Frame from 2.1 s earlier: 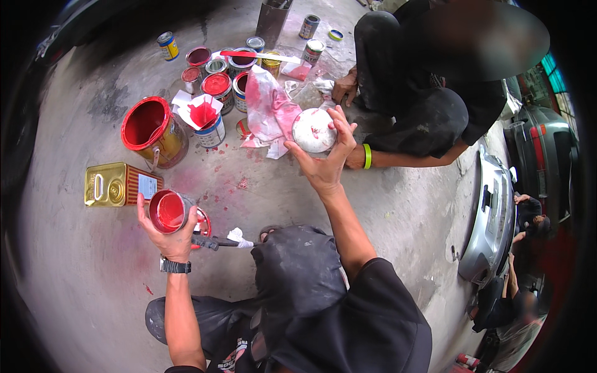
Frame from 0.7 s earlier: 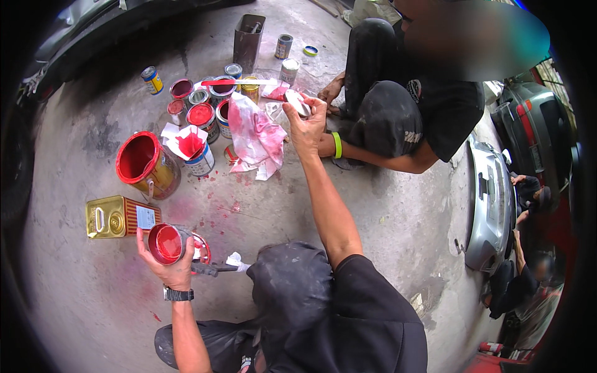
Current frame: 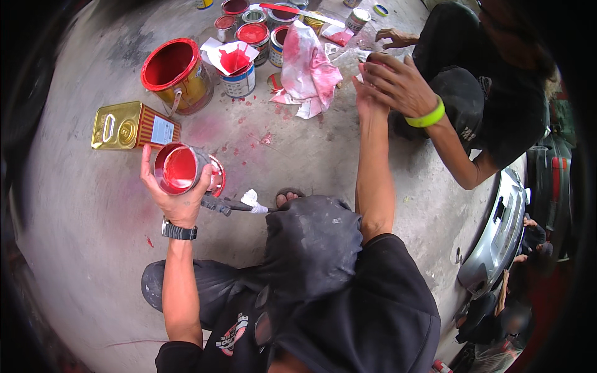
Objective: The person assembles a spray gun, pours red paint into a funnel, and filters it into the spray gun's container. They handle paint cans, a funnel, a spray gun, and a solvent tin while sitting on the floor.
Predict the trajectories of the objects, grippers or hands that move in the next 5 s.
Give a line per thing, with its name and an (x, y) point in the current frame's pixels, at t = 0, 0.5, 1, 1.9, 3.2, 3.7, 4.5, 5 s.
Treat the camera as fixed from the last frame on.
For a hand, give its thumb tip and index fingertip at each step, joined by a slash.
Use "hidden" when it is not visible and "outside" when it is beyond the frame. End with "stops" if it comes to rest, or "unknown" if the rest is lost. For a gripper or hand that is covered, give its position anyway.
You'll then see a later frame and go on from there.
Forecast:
round white lid with red underside: (366, 71) (361, 63) (378, 58) stops
right hand: (389, 69)/(374, 60) (383, 74)/(366, 61) (379, 78)/(360, 70) (278, 148)/(279, 144) (355, 64)/(350, 66) (288, 163)/(281, 167) (273, 161)/(274, 165) (271, 163)/(272, 166)

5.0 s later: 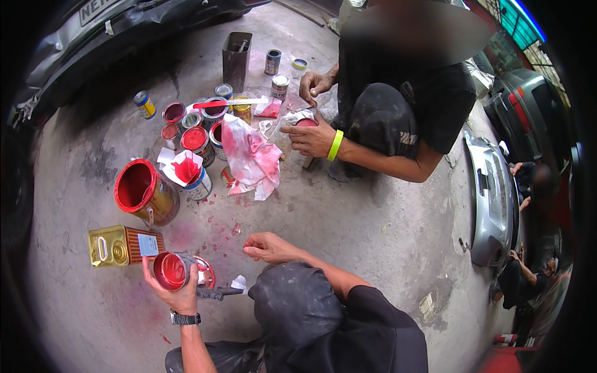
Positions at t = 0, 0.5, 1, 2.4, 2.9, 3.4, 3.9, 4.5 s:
spray gun with red paint cup: (173, 270) (175, 271) (177, 270) (180, 272) (177, 276) (176, 286) (176, 283) (176, 275)
gold rectangular solvent tin: (124, 246) (124, 246) (124, 246) (124, 246) (124, 246) (120, 244) (187, 213) (232, 190)
left hand: (190, 266)/(145, 258) (194, 267)/(147, 258) (200, 267)/(148, 257) (202, 267)/(150, 259) (203, 271)/(148, 265) (198, 281)/(145, 277) (197, 278)/(144, 274) (198, 271)/(146, 264)
right hand: (245, 249)/(248, 251) (247, 249)/(249, 251) (258, 227)/(262, 230) (288, 155)/(294, 148) (141, 257)/(114, 215) (136, 256)/(115, 220) (205, 227)/(200, 177) (237, 222)/(255, 183)

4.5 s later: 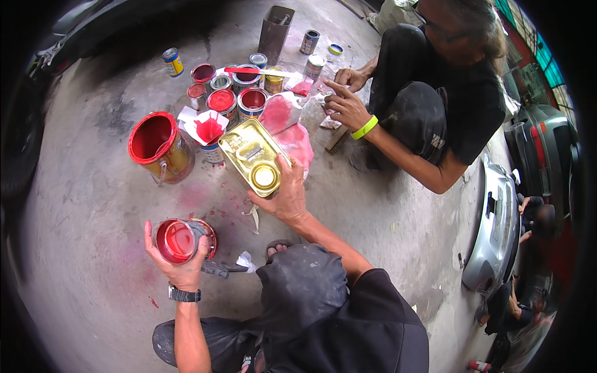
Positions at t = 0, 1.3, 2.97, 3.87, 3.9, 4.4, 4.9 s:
right hand: (253, 193)/(281, 155) (304, 119)/(314, 113) (332, 142)/(328, 143) (315, 160)/(309, 165) (314, 159)/(309, 164) (311, 157)/(304, 163) (306, 160)/(300, 166)

